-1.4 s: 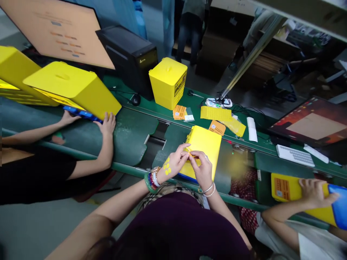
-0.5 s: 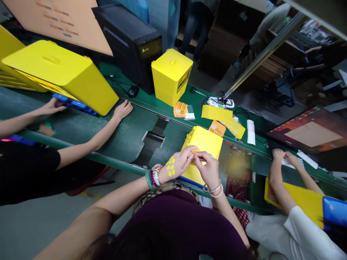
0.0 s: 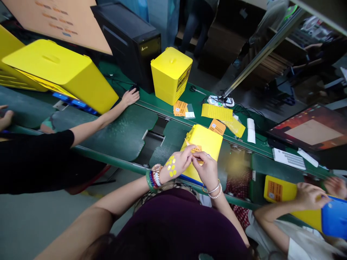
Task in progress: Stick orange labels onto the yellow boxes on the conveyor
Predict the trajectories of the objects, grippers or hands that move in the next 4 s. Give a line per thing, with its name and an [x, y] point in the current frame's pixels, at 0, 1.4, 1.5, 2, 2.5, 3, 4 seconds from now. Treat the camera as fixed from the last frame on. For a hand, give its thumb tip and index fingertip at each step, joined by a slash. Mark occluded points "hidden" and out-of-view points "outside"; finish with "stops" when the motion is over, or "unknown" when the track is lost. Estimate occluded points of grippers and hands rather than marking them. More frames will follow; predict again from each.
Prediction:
orange printed label: [196, 149] [191, 144] [189, 145] [212, 146] [212, 147] [209, 140] [209, 141]
left hand: [192, 157]/[196, 148] [181, 145]/[191, 145] [182, 145]/[189, 143] [186, 148]/[185, 141] [195, 146]/[193, 142] [198, 137]/[197, 140] [198, 137]/[196, 140]
right hand: [193, 157]/[191, 158] [186, 159]/[183, 155] [199, 154]/[199, 148] [222, 157]/[220, 157] [223, 155]/[222, 156] [219, 146]/[219, 148] [218, 146]/[218, 148]

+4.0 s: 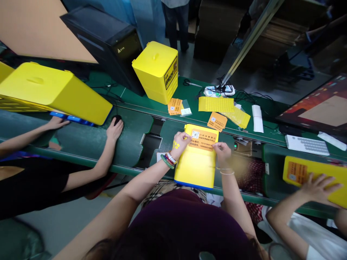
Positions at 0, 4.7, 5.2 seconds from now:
orange printed label: [203, 140] outside outside

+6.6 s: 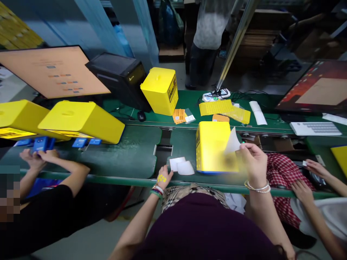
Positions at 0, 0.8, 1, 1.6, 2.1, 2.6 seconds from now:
orange printed label: [233, 142] [212, 148] [220, 142] [217, 129] stops
left hand: [173, 170]/[171, 167] [203, 150]/[205, 145] [207, 143]/[204, 142] [206, 130]/[205, 134] stops
right hand: [239, 147]/[238, 146] [226, 148]/[226, 150] [232, 144]/[232, 146] [226, 131]/[227, 133] stops

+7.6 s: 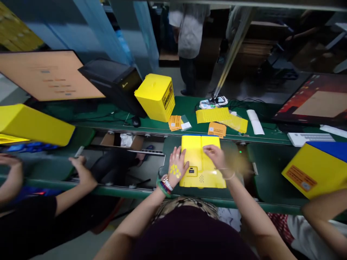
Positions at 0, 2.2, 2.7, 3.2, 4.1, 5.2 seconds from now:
yellow box with blue base: [202, 162] [200, 162] [199, 162] [203, 162] [215, 164] [213, 162]
right hand: [205, 151]/[203, 151] [194, 172]/[193, 172] [192, 177]/[191, 171] [193, 177]/[192, 172] [232, 165]/[230, 158] [217, 132]/[216, 130]

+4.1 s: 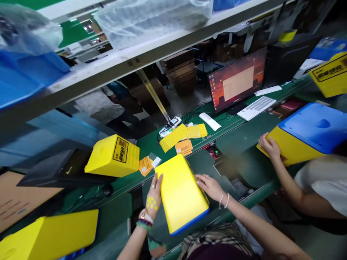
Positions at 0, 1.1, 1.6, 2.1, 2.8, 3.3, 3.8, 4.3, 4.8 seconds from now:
orange printed label: [184, 147] [183, 147] [183, 144] [179, 156] [170, 185] [163, 202] [159, 206] [171, 219] [185, 179]
white label backing paper: hidden hidden hidden hidden hidden hidden hidden [160, 212] [143, 245]
left hand: [158, 188]/[161, 174] [169, 201]/[162, 194] [170, 198]/[164, 190] [168, 195]/[165, 188] [168, 199]/[171, 201] [166, 219]/[171, 219] [163, 221]/[166, 222] [149, 225]/[150, 228] [154, 237]/[152, 236]
right hand: [198, 181]/[195, 175] [182, 152]/[182, 150] [230, 123]/[222, 130] unknown

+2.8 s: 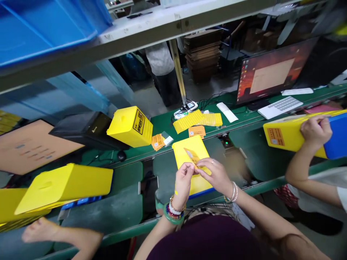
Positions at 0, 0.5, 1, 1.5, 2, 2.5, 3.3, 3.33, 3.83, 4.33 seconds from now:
orange printed label: [192, 157] [185, 170] [180, 173] [189, 185] [206, 155] [181, 173] [189, 151] stops
white label backing paper: hidden hidden hidden [181, 176] [162, 198] [162, 198] hidden hidden hidden hidden
left hand: [193, 166]/[194, 169] [191, 181]/[193, 182] [188, 181]/[189, 183] [171, 184]/[171, 187] [164, 198]/[162, 197] [169, 178]/[177, 170] [179, 154]/[179, 158] stops
right hand: [200, 169]/[197, 167] [195, 182]/[194, 182] [192, 182]/[190, 184] [196, 176]/[198, 176] [211, 157]/[212, 157] [190, 173]/[190, 168] [198, 149]/[201, 151] [198, 149]/[201, 151] stops

